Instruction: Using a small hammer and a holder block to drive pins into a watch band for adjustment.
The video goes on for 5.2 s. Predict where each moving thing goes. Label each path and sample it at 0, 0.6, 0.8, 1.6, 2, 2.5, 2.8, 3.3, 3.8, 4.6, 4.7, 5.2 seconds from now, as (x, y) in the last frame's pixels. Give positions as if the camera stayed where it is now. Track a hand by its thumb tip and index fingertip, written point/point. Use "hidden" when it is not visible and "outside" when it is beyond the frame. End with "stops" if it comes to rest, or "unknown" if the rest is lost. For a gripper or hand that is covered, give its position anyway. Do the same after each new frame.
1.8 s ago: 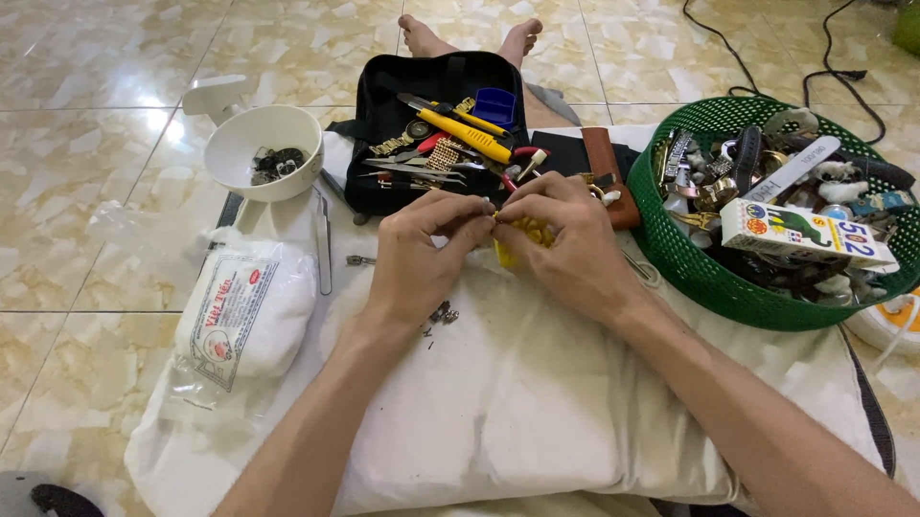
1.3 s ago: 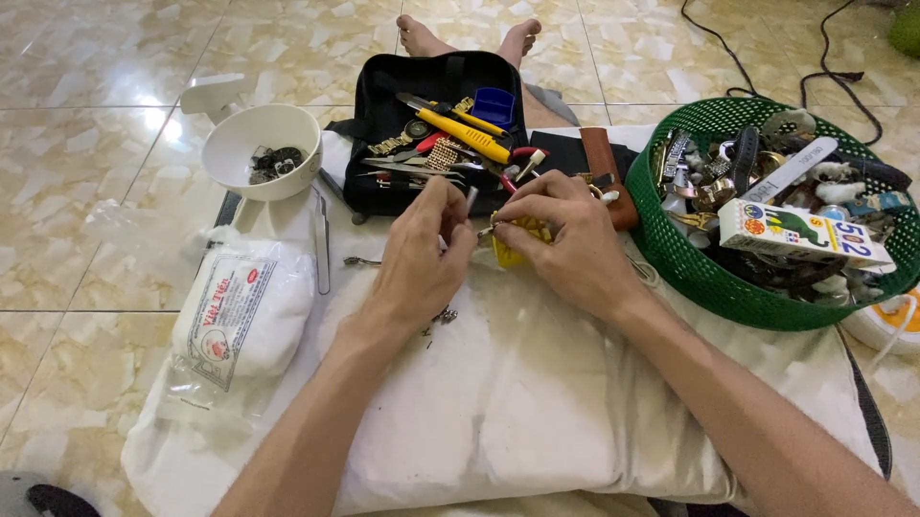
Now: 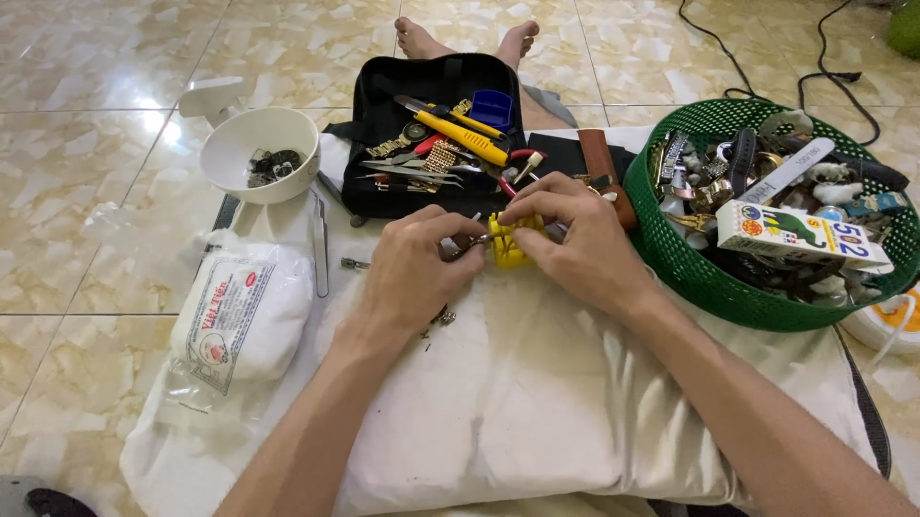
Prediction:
silver watch with metal band: (463, 244) (456, 248) (459, 249) (456, 248) (452, 253) (456, 256) (456, 258) (456, 255) (457, 249) (456, 245) (456, 246) (484, 237)
left hand: (478, 247)/(484, 234) (483, 247)/(489, 233) (486, 243)/(488, 231) (480, 238)/(483, 230) (478, 249)/(484, 241) (481, 257)/(484, 249) (486, 256)/(484, 249) (484, 253)/(484, 249) (475, 247)/(480, 238) (478, 237)/(486, 226) (478, 236)/(486, 224) (476, 228)/(485, 217)
right hand: (510, 237)/(499, 219) (508, 259)/(498, 226) (507, 259)/(500, 229) (515, 261)/(499, 211) (500, 267)/(495, 213) (501, 267)/(488, 231) (501, 266)/(493, 242) (502, 267)/(492, 246) (496, 265)/(488, 235) (503, 239)/(497, 232) (505, 238)/(496, 231) (509, 233)/(498, 227)

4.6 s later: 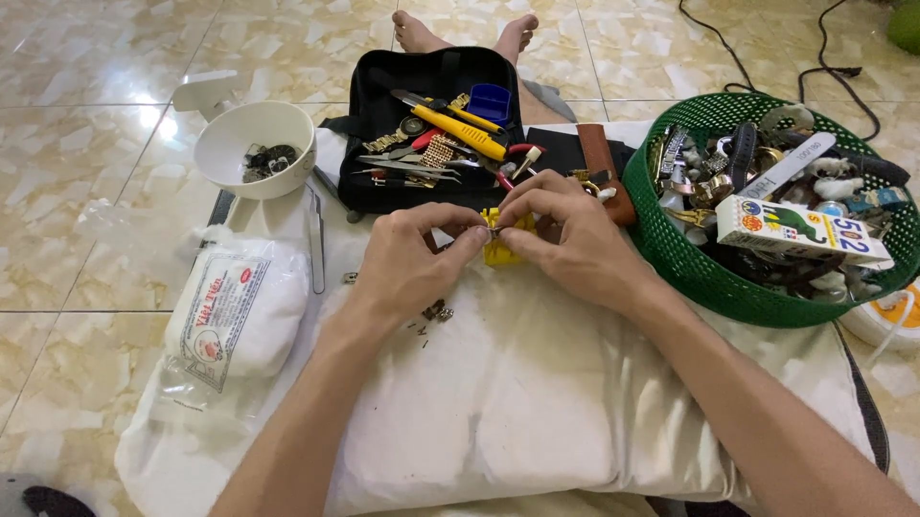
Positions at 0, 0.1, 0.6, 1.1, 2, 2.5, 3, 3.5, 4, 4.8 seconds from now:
silver watch with metal band: (454, 241) (454, 242) (483, 233) (459, 239) (487, 237) (489, 234) (488, 233) (488, 234) (493, 239) (495, 241)
left hand: (476, 233)/(484, 222) (476, 232)/(485, 220) (474, 224)/(483, 213) (489, 232)/(493, 216) (469, 216)/(479, 196) (473, 204)/(471, 188) (469, 199)/(467, 188) (472, 207)/(473, 181) (482, 207)/(479, 201) (491, 214)/(494, 206)

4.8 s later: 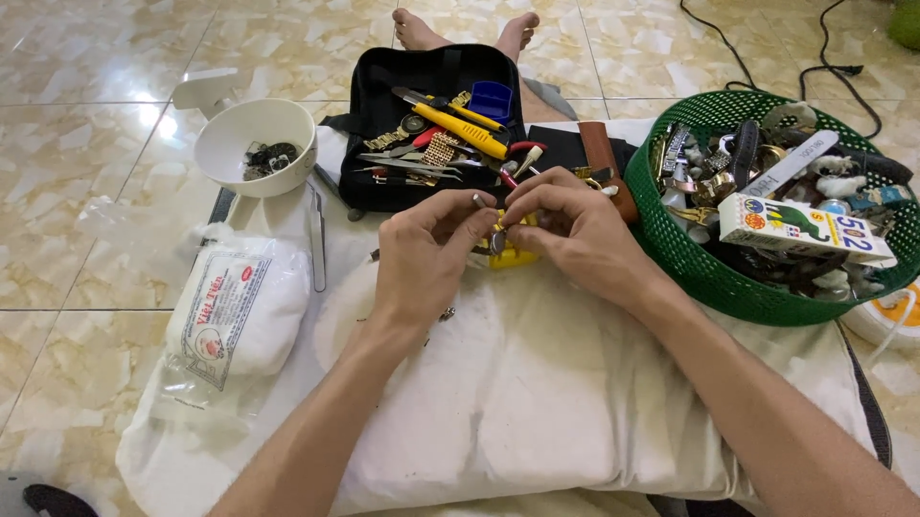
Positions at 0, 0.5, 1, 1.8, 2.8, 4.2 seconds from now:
silver watch with metal band: (496, 241) (499, 238) (501, 238) (501, 237) (479, 233) (376, 260)
thin metal pin punch: (482, 204) (489, 206) (489, 200) (500, 198) (498, 192) (514, 213)
left hand: (492, 214)/(495, 206) (500, 217)/(499, 203) (501, 212)/(500, 198) (509, 212)/(505, 197) (506, 205)/(504, 198) (508, 216)/(516, 207)

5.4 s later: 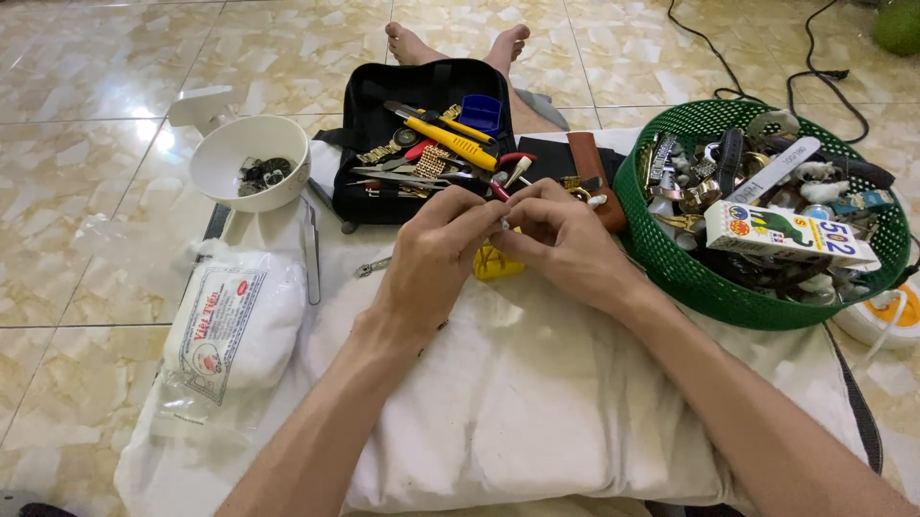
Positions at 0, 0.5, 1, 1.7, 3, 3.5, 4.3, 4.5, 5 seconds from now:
silver watch with metal band: (374, 267) (462, 240) (458, 237) (471, 237) (460, 243) (462, 244) (460, 244) (458, 244) (454, 237)
thin metal pin punch: (505, 224) (492, 200) (475, 189) (481, 192) (490, 200) (495, 202) (503, 205) (502, 203) (480, 196)
left hand: (492, 219)/(510, 208) (508, 213)/(504, 206) (491, 209)/(476, 164) (494, 209)/(484, 163) (492, 235)/(494, 161) (491, 229)/(505, 163) (498, 218)/(502, 197) (496, 219)/(498, 201) (493, 216)/(492, 206)
right hand: (491, 238)/(495, 239) (493, 239)/(495, 234) (500, 234)/(496, 231) (502, 234)/(492, 226) (507, 236)/(492, 220) (509, 233)/(494, 214) (499, 234)/(493, 223) (501, 230)/(493, 220) (504, 228)/(490, 215)

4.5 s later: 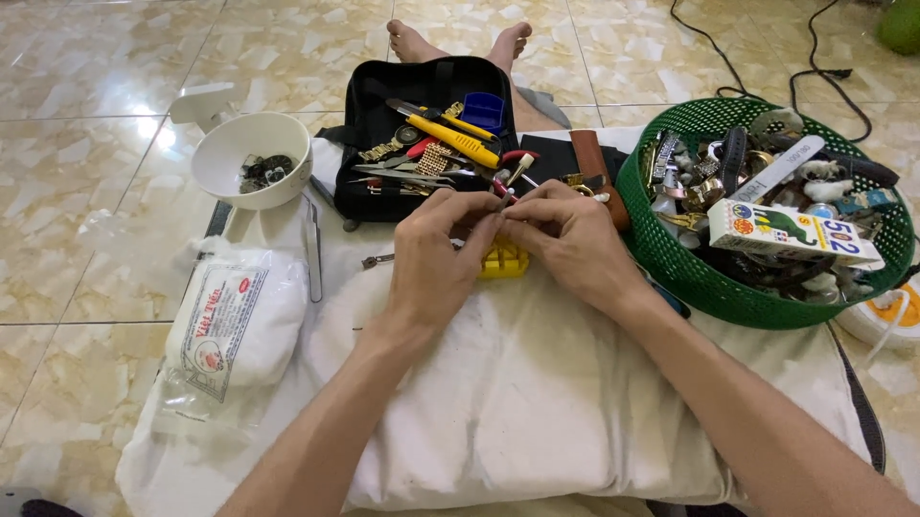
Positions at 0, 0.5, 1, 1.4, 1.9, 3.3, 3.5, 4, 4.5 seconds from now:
silver watch with metal band: (460, 243) (456, 236) (488, 232) (489, 232) (491, 234) (465, 241) (464, 242) (488, 235) (470, 228)
thin metal pin punch: (505, 201) (482, 194) (478, 188) (479, 187) (483, 189) (491, 192) (493, 197) (489, 195) (473, 186)
left hand: (499, 217)/(501, 200) (496, 214)/(494, 204) (486, 206)/(489, 201) (488, 205)/(492, 202) (492, 211)/(494, 204) (500, 211)/(497, 213) (502, 214)/(499, 215) (499, 212)/(494, 213) (483, 202)/(476, 202)
right hand: (504, 229)/(496, 219) (506, 226)/(492, 214) (511, 224)/(497, 212) (507, 227)/(495, 214) (509, 226)/(496, 215) (506, 225)/(495, 215) (510, 224)/(498, 214) (503, 231)/(491, 216) (480, 277)/(483, 210)

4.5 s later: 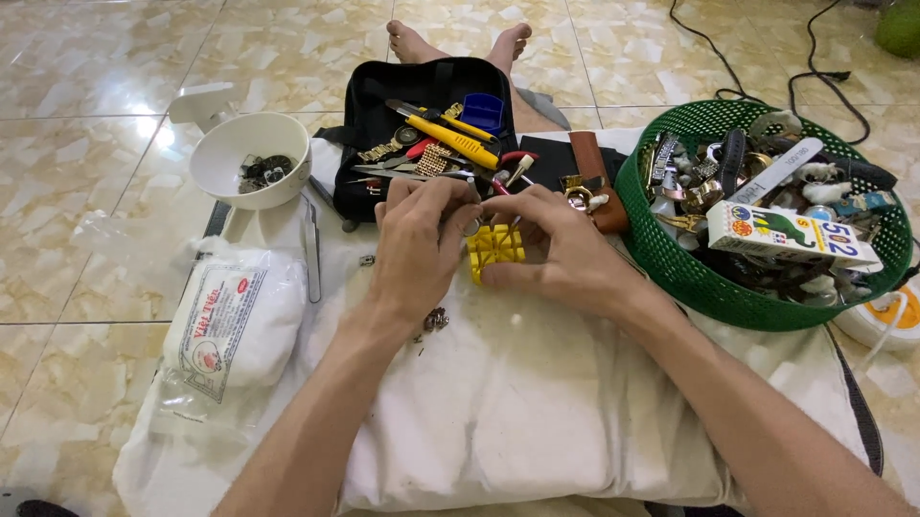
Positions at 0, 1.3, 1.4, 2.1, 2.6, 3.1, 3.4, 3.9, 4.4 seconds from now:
silver watch with metal band: (469, 228) (452, 235) (453, 240) (462, 256) (463, 255) (457, 255) (443, 249) stops
thin metal pin punch: (471, 187) (458, 208) (462, 215) hidden hidden (446, 204) (460, 214) (475, 204) (465, 214)
left hand: (482, 202)/(475, 202) (462, 217)/(460, 212) (465, 221)/(463, 216) (479, 239)/(477, 239) (474, 241)/(471, 241) (459, 229)/(453, 222) (466, 235)/(462, 227) (460, 265)/(462, 247) (463, 263)/(457, 251)
right hand: (479, 278)/(482, 211) (474, 286)/(470, 222) (478, 290)/(472, 225) (488, 283)/(474, 228) (483, 276)/(473, 245) (487, 273)/(476, 226) (487, 229)/(477, 207) (476, 217)/(468, 208) (471, 225)/(459, 212)

